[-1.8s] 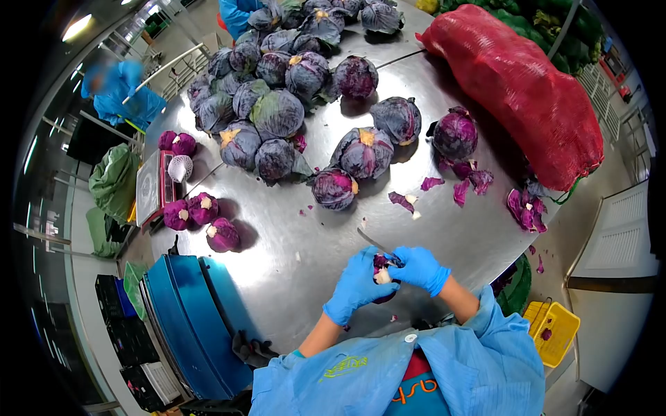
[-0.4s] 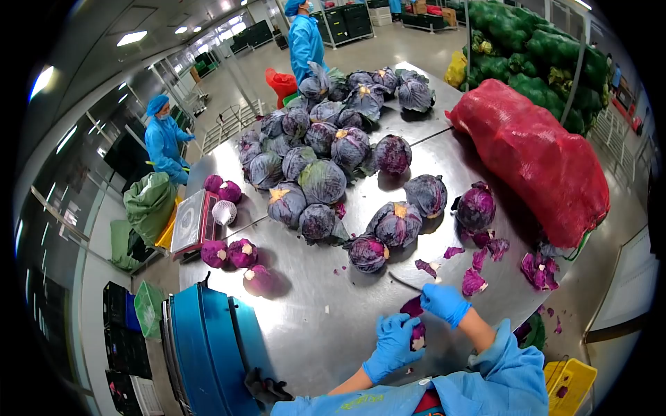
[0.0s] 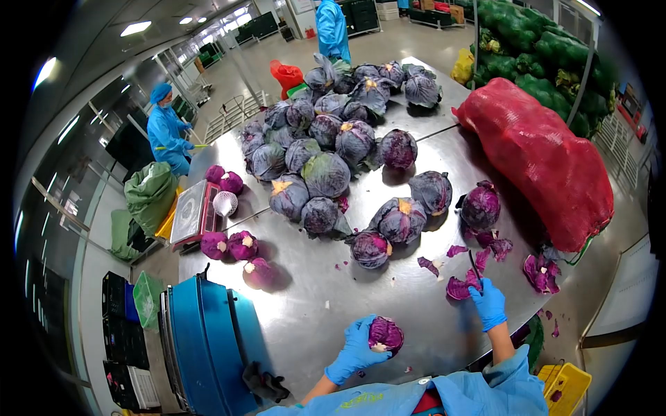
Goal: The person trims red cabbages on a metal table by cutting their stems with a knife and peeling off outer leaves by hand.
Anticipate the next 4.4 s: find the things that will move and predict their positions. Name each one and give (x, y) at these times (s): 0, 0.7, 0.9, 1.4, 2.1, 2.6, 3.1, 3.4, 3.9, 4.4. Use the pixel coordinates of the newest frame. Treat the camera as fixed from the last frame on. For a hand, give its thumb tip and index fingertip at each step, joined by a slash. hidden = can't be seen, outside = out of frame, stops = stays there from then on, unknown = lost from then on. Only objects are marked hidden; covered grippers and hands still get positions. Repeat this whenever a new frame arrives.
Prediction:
small red cabbage: (384, 336) (387, 341) (390, 341) (373, 344) (385, 333) (376, 327) (372, 323) (372, 326) (383, 325) (383, 320)
knife with wooden handle: (478, 275) (420, 307) (401, 316) (455, 289) (421, 306) (389, 319) (385, 308) (381, 315) (388, 336) (457, 309)
purple cabbage leaf: (458, 288) (458, 288) (458, 288) (469, 282) (479, 277) stops
purple cabbage leaf: hidden hidden hidden hidden (405, 315) (501, 331) stops
left hand: (391, 352)/(376, 318) (394, 355)/(377, 321) (394, 355)/(380, 320) (381, 353)/(363, 326) (394, 341)/(368, 317) (385, 321)/(368, 314) (318, 315)/(292, 301) (325, 329)/(300, 296) (389, 342)/(383, 313) (394, 339)/(373, 302)
right hand: (468, 291)/(474, 291) (392, 333)/(396, 325) (391, 332)/(394, 327) (451, 301)/(454, 293) (417, 310)/(421, 309) (389, 337)/(388, 313) (384, 328)/(386, 320) (382, 333)/(383, 324) (389, 341)/(392, 333) (454, 294)/(455, 288)

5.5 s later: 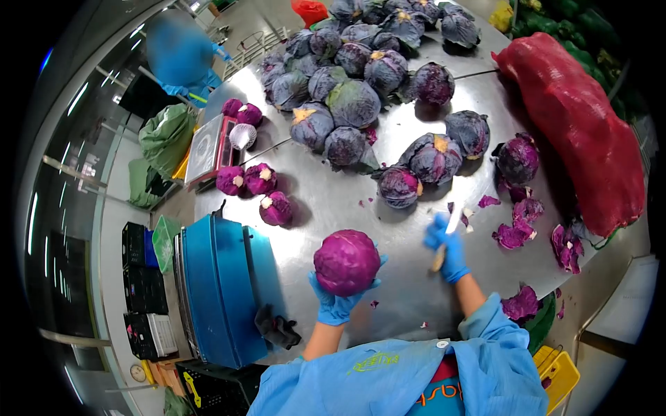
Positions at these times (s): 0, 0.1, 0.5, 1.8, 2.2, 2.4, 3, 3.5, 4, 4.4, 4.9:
small red cabbage: (347, 263) (365, 264) (411, 268) (424, 265) (421, 264) (425, 265) (424, 277) (413, 275) (432, 277) (430, 281) (394, 287)
knife with wooden handle: (450, 231) (492, 226) hidden (428, 262) (438, 266) (433, 248) hidden hidden hidden (455, 235) (434, 251)
purple cabbage leaf: hidden hidden hidden hidden hidden hidden (436, 264) (528, 240) stops
purple cabbage leaf: hidden hidden hidden hidden hidden hidden hidden hidden hidden (444, 251) (485, 229)
left hand: (306, 271)/(351, 240) (330, 274)/(363, 241) (425, 286)/(395, 250) (437, 280)/(414, 250) (437, 281)/(407, 248) (439, 280)/(415, 248) (434, 287)/(429, 253) (426, 293)/(399, 254) (444, 291)/(429, 259) (433, 304)/(434, 264) (396, 315)/(384, 273)
right hand: (439, 234)/(436, 222) (484, 221)/(485, 210) (480, 269)/(470, 272) (434, 264)/(436, 279) (435, 270)/(436, 268) (431, 264)/(432, 249) (440, 265)/(443, 259) (461, 263)/(466, 258) (438, 274)/(447, 270) (463, 248)/(467, 244) (434, 270)/(437, 257)

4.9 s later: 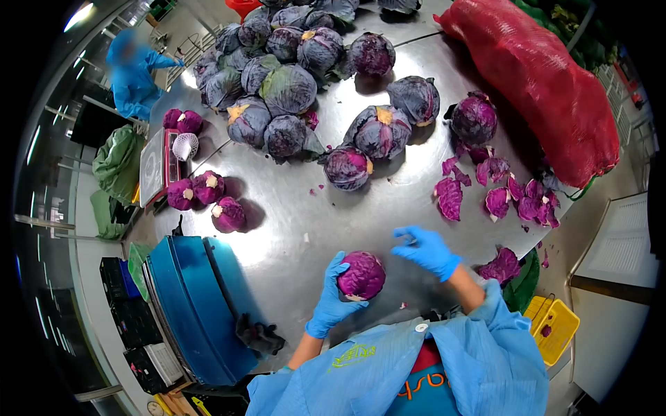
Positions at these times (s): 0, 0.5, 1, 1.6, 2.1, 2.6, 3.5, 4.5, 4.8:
small red cabbage: (360, 276) (360, 277) (369, 265) (386, 258) (384, 251) (386, 244) (382, 250) (388, 250) (389, 250)
knife with wooden handle: (396, 230) (374, 252) (411, 234) (394, 242) (406, 251) (400, 252) (397, 256) (401, 225) (392, 220)
purple cabbage leaf: hidden hidden (406, 246) (423, 234) stops
left hand: (370, 304)/(347, 263) (365, 288)/(346, 254) (351, 258)/(354, 254) (393, 275)/(376, 230) (400, 267)/(364, 230) (403, 260)/(365, 226) (399, 266)/(362, 233) (403, 264)/(366, 229) (406, 265)/(376, 227)
right hand: (399, 250)/(400, 235) (374, 259)/(369, 250) (411, 249)/(409, 235) (391, 259)/(386, 245) (411, 261)/(422, 261) (404, 263)/(420, 264) (401, 265)/(411, 269) (396, 245)/(400, 231) (393, 241)/(399, 233)

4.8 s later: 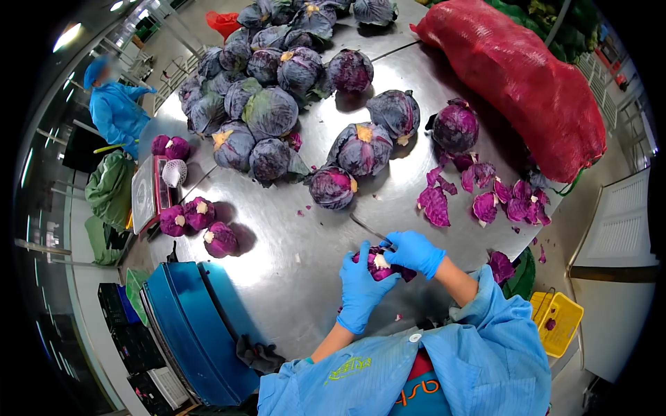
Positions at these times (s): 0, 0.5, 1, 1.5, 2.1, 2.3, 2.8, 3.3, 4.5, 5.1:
small red cabbage: (379, 265) (354, 283) (361, 281) (355, 283) (388, 276) (387, 275) (379, 274) (379, 272) (341, 285) (342, 281)
knife with wooden handle: (379, 236) (437, 214) (383, 253) (419, 224) (394, 251) (389, 245) (396, 256) (375, 237) hidden (355, 274)
purple cabbage leaf: (404, 268) (425, 240) (427, 239) hidden hidden hidden hidden hidden hidden hidden
left hand: (396, 279)/(363, 244) (364, 301)/(338, 266) (370, 299)/(341, 262) (366, 305)/(338, 266) (397, 292)/(376, 255) (395, 292)/(378, 252) (388, 292)/(366, 252) (386, 292)/(365, 251) (354, 306)/(325, 275) (349, 302)/(329, 265)
right hand: (382, 256)/(387, 248) (439, 222)/(438, 210) (374, 267)/(372, 263) (414, 241)/(419, 230) (392, 265)/(392, 253) (390, 261)/(389, 250) (386, 267)/(378, 251) (376, 250)/(381, 245) (447, 237)/(453, 234) (363, 290)/(361, 272)

